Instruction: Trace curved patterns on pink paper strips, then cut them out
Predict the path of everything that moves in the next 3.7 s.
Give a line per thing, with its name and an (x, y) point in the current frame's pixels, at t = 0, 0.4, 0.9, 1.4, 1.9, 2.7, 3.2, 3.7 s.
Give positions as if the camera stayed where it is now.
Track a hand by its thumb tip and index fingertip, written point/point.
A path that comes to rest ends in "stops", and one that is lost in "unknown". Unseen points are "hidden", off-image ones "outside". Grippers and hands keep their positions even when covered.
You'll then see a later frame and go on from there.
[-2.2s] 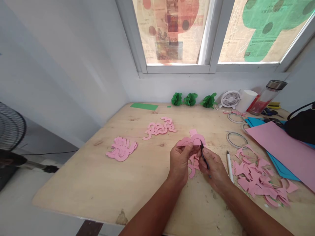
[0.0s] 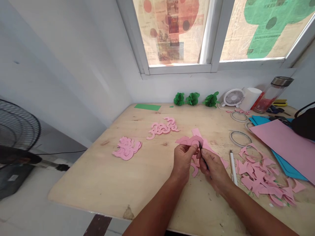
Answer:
left hand: (199, 144)/(199, 150) (200, 148)/(200, 153) (199, 147)/(199, 152) (197, 146)/(195, 149) (196, 145)/(192, 151) (196, 143)/(192, 148) (197, 144)/(192, 151) (197, 144)/(191, 151)

